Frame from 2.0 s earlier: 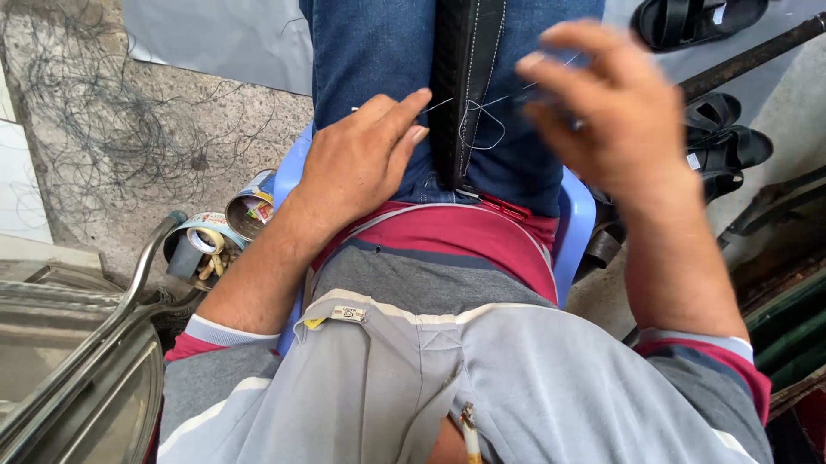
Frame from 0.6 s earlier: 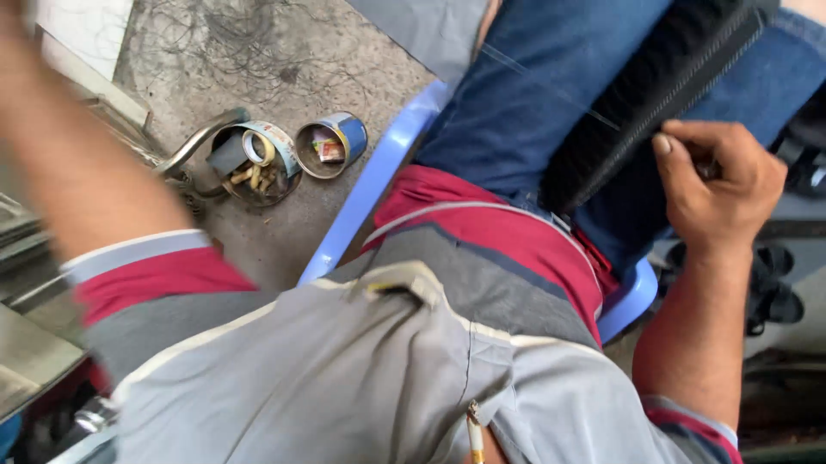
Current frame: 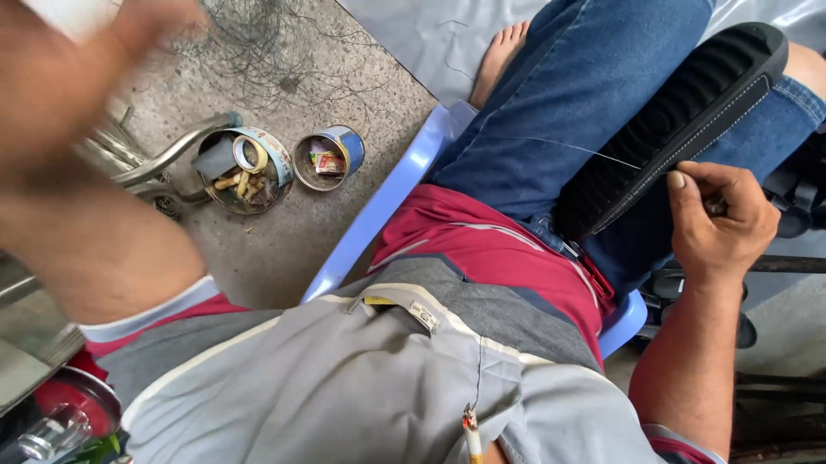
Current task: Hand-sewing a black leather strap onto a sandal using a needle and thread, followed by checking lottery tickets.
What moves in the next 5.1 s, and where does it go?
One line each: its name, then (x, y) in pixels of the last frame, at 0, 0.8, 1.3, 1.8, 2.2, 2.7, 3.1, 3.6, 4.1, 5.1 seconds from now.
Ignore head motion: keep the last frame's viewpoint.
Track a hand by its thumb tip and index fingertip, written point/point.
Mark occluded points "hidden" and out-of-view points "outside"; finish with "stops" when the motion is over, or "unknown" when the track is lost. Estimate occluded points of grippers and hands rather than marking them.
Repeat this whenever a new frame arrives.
black leather sandal: (671, 129) (671, 129) (671, 129) (671, 129) (671, 129) (645, 146) (657, 154) (655, 116) (679, 113) (644, 137)
wooden-handled sewing awl: (714, 204) (714, 205) (736, 200) (733, 216) (732, 226) (687, 248) (697, 229) (665, 191) hidden hidden
lit cigarette: (472, 437) (388, 218) (353, 128) hidden hidden hidden hidden hidden hidden hidden
black smartphone: hidden hidden hidden hidden (608, 224) (608, 224) (626, 227) (602, 194) (615, 198) (680, 212)
left hand: (333, 113)/(366, 146) (136, 322)/(188, 331) (255, 136)/(256, 133) (303, 188)/(303, 170) (416, 199)/(416, 165) (619, 234)/(677, 145) (620, 243)/(688, 155) (606, 214)/(690, 117) (628, 215)/(719, 115) (610, 216)/(657, 128)
right hand: (680, 170)/(688, 170) (682, 166)/(691, 176) (705, 171)/(704, 177) (649, 165)/(649, 165) (716, 207)/(719, 206) (672, 242)/(691, 240) (678, 215)/(720, 231) (649, 184)/(688, 199) (653, 190)/(675, 197) (652, 287)/(642, 267)

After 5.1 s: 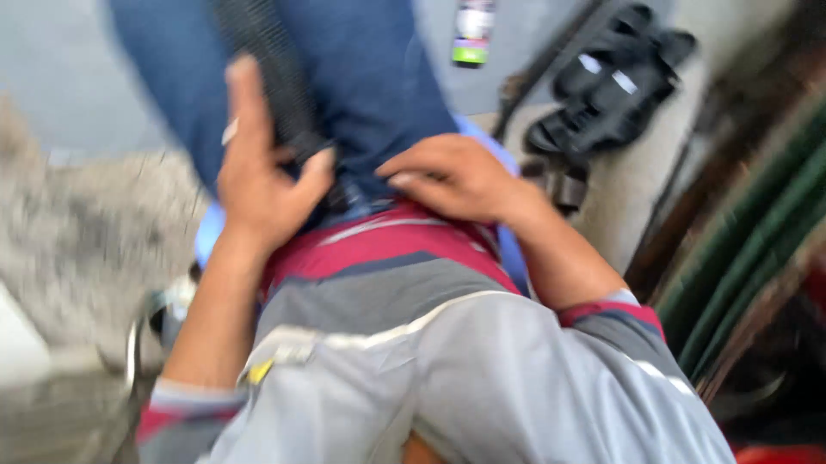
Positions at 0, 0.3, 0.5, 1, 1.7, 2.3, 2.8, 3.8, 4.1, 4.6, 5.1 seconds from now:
black leather sandal: (274, 71) (306, 67) (305, 75) (299, 86) stops
wooden-handled sewing awl: hidden hidden hidden (267, 346) (282, 356) (290, 361) (286, 376) (258, 372) (250, 370) (329, 116) (382, 137)
yellow cigarette pack: (261, 371) (261, 371) (261, 371) (311, 319) (329, 333) (325, 339) (299, 340) (274, 353) (277, 368) (223, 189) (299, 185)
bundle of lottery tickets: hidden hidden hidden hidden hidden (259, 373) hidden hidden hidden (166, 174) (215, 138)
left hand: (327, 154)/(248, 69) (345, 129)/(261, 62) (354, 148)/(256, 70) (229, 269)/(250, 256) (265, 296)/(273, 298) (248, 315)/(264, 308) (255, 286)/(278, 275) (286, 268)/(299, 246) (281, 235)/(299, 214) (152, 208)/(222, 155) (199, 162)/(221, 137)
right hand: (396, 182)/(380, 172) (323, 208)/(328, 200) (269, 389)/(253, 373) (272, 332)/(226, 355) (273, 366)/(255, 357) (291, 414)/(274, 349) (290, 364)/(274, 343) (282, 345)/(294, 331) (286, 370)/(288, 347) (260, 160)/(257, 139) (337, 164)/(310, 127)

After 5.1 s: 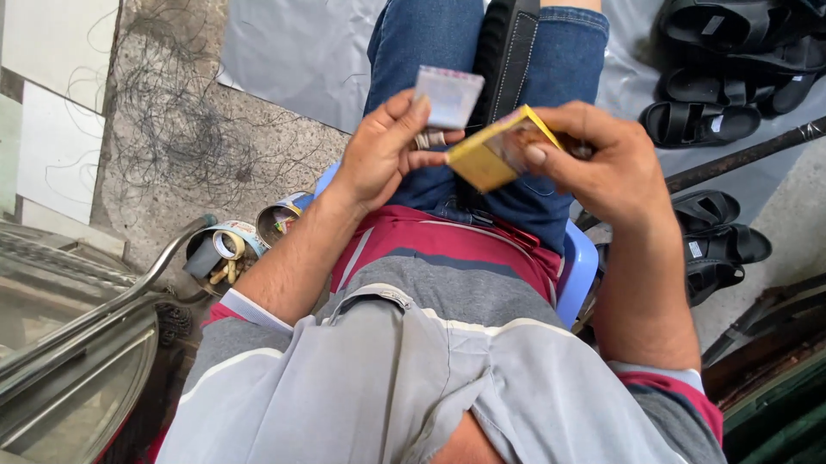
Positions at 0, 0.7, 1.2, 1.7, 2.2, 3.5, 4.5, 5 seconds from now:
wooden-handled sewing awl: (577, 147) (543, 147) (545, 153) (552, 157) (578, 131) (556, 103) (546, 106) (544, 106)
yellow cigarette pack: (501, 150) (506, 199) stops
bundle of lottery tickets: (447, 98) (467, 137) (479, 160) (477, 164) (481, 128) (490, 141) (483, 131) (483, 128)
left hand: (425, 108)/(442, 102) (442, 124)/(478, 114) (468, 153)/(490, 129) (468, 152)/(485, 99) (455, 138)/(468, 94) (473, 143)/(475, 78) (460, 129)/(470, 123) (464, 134)/(468, 124)
right hand: (531, 150)/(525, 119) (492, 145)/(489, 126) (499, 147)/(498, 152) (503, 154)/(495, 160) (542, 108)/(531, 122) (497, 127)/(517, 105) (510, 101)/(509, 93) (492, 129)/(511, 89)

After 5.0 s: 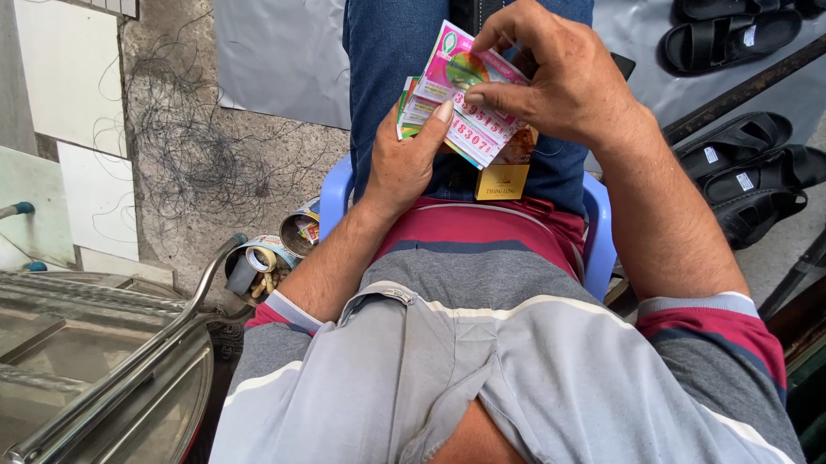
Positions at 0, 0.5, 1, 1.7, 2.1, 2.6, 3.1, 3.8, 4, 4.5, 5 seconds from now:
wooden-handled sewing awl: (521, 59) (546, 37) (544, 38) (547, 39) (549, 41) (547, 38) hidden hidden hidden hidden (500, 72)
bundle of lottery tickets: (462, 98) (469, 89) (466, 93) (466, 89) (466, 89) (478, 91) (488, 98) (478, 97) (475, 105) (475, 105) (463, 113)
left hand: (445, 108)/(449, 96) (440, 110)/(444, 98) (448, 101)/(448, 91) (445, 99)/(441, 83) (441, 98)/(437, 81) (442, 118)/(443, 76) (460, 131)/(455, 80) (451, 125)/(451, 106) (458, 124)/(455, 104) (454, 135)/(450, 100) (451, 129)/(444, 89)
right hand: (471, 96)/(481, 50) (494, 60)/(516, 26) (508, 57)/(493, 31) (508, 55)/(504, 43) (508, 51)/(514, 39) (511, 56)/(492, 13) (501, 61)/(499, 37) (506, 53)/(488, 25) (511, 74)/(475, 51) (514, 74)/(481, 61) (494, 93)/(441, 70)

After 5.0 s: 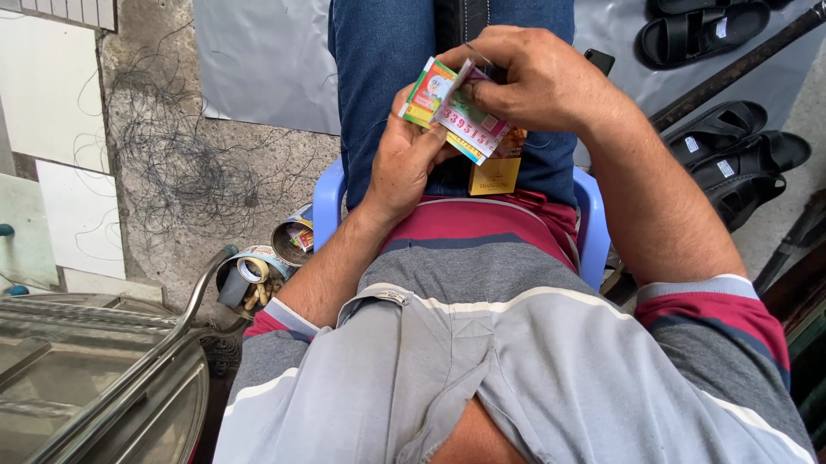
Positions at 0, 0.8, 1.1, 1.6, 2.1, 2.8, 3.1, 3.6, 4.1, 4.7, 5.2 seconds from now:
wooden-handled sewing awl: (490, 67) (506, 64) (500, 63) hidden hidden (377, 330) (382, 334) (378, 318) (389, 309) (384, 296) (499, 196)
bundle of lottery tickets: (456, 110) (459, 107) (457, 104) (436, 144) (358, 359) (358, 338) (359, 330) hidden hidden hidden (389, 298)
left hand: (445, 126)/(435, 86) (437, 122)/(436, 112) (425, 137)/(426, 100) (410, 142)/(403, 131) (380, 105)/(397, 102) (392, 104)/(398, 98) (392, 101)/(396, 96) (425, 125)/(427, 92) (447, 139)/(446, 88) (425, 137)/(430, 96) (436, 132)/(435, 87)
right hand: (486, 88)/(432, 67) (467, 85)/(456, 54) (455, 82)/(443, 64) (453, 121)/(436, 84) (379, 379)/(366, 371) (377, 332)/(373, 313) (391, 328)/(392, 309) (384, 316)/(378, 307) (404, 314)/(386, 308) (409, 304)/(386, 289) (499, 171)/(500, 124)

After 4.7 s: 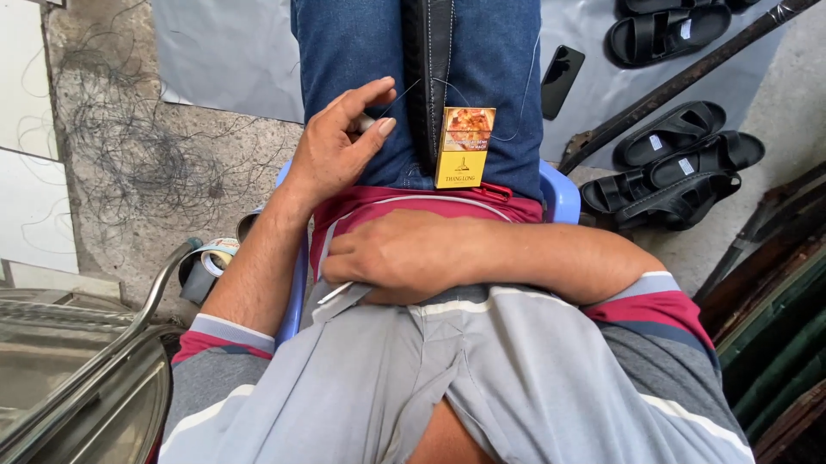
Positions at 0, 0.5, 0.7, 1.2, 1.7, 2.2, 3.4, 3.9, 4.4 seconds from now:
black leather sandal: (427, 64) (427, 64) (427, 64) (427, 64) (424, 28) (428, 31) (426, 42) (428, 46) (430, 65)
wooden-handled sewing awl: (341, 290) (459, 187) (508, 145) (496, 118) (465, 67) (460, 70) (455, 76) (451, 70) (498, 69)
yellow cigarette pack: (465, 148) (464, 164) (458, 162) (401, 175) (401, 175) (401, 175) (401, 175) (401, 175) (374, 176)
white sewing thread: (445, 84) (445, 84) (445, 84) (445, 84) (445, 84) (445, 84) (445, 84) (445, 84) (391, 96)
left hand: (387, 126)/(391, 82) (398, 120)/(395, 73) (393, 114)/(394, 71) (407, 105)/(400, 40) (424, 108)/(412, 25) (424, 104)/(415, 28) (431, 103)/(416, 36) (434, 112)/(414, 31) (342, 124)/(349, 121)
right hand: (369, 298)/(345, 283) (463, 162)/(463, 114) (463, 170)/(479, 150) (461, 105)/(462, 86) (483, 81)/(447, 54) (483, 68)/(444, 56) (463, 68)/(438, 66) (455, 67)/(447, 62) (393, 177)/(379, 142)

